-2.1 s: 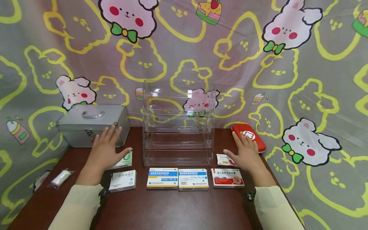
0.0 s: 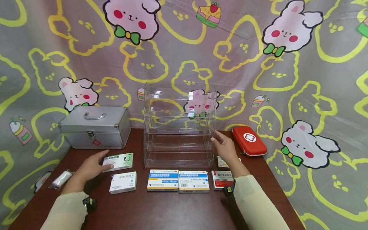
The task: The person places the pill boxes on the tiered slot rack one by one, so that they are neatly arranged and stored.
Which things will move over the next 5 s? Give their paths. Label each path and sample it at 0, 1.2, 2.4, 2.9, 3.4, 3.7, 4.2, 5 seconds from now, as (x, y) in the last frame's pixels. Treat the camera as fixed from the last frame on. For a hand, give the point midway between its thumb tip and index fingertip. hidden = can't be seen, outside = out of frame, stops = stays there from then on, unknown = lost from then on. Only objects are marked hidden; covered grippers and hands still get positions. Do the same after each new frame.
green and white pill box: (118, 162) (118, 161) (116, 157) (122, 137) (144, 111) (160, 100) (173, 87) (180, 85)
left hand: (109, 159) (109, 162) (101, 156) (108, 139) (128, 112) (144, 99) (159, 83) (166, 80)

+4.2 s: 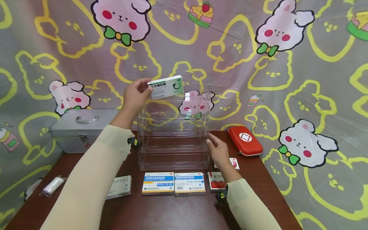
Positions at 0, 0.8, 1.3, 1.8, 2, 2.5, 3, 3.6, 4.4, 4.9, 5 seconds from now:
green and white pill box: (166, 88) (173, 86) (183, 89) (189, 92) (190, 92) (193, 92) stops
left hand: (151, 84) (159, 80) (170, 83) (176, 84) (177, 84) (179, 84) (180, 84) (169, 93) (130, 160) (115, 180) (113, 182)

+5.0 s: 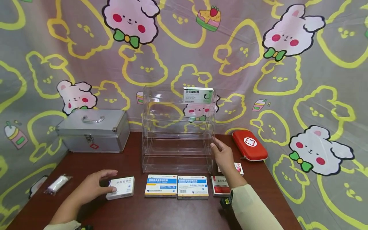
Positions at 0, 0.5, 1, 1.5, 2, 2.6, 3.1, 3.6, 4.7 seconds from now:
small white pill box: (121, 187) (120, 187) (120, 187) (119, 185) (118, 184) (118, 183) (135, 150) (150, 107) (163, 87)
left hand: (117, 182) (115, 186) (114, 188) (113, 187) (111, 182) (112, 180) (126, 146) (141, 104) (155, 84)

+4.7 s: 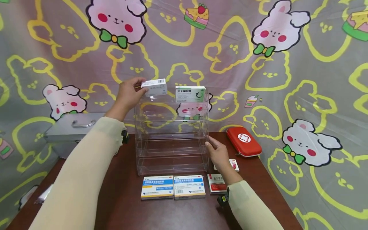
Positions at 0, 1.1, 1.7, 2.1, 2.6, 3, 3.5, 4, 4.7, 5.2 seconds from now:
white pill box with pink arcs: (233, 165) (233, 165) (233, 165) (233, 165) (233, 165) (233, 165) (233, 165) (233, 165) (224, 165) (226, 164)
left hand: (147, 84) (145, 91) (144, 84) (133, 95) (134, 130) (137, 137) stops
right hand: (206, 139) (205, 140) (205, 140) (205, 140) (205, 140) (205, 140) (206, 140) (222, 149) (234, 166) (234, 164)

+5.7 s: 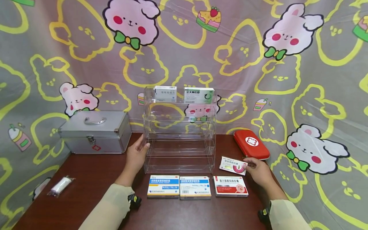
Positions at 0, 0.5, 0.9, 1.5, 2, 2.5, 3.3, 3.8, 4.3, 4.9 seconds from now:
white pill box with pink arcs: (233, 165) (239, 148) (208, 134) (181, 112) (173, 111) (167, 114) stops
right hand: (244, 164) (252, 148) (223, 129) (194, 106) (185, 105) (178, 108) (177, 109) (195, 134) (228, 170) (237, 180)

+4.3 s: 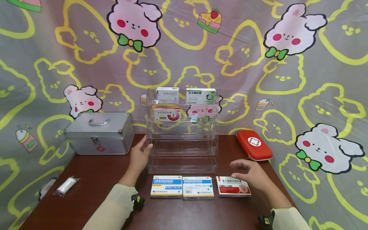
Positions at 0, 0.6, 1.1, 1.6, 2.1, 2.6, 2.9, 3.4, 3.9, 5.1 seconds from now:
red and white pill box: (233, 187) (233, 186) (233, 186) (234, 184) (235, 180) (237, 174) (236, 173) (230, 152) (206, 115) (197, 110)
right hand: (231, 170) (240, 180) (241, 184) (242, 184) (244, 180) (247, 173) (247, 172) (244, 150) (223, 112) (212, 103)

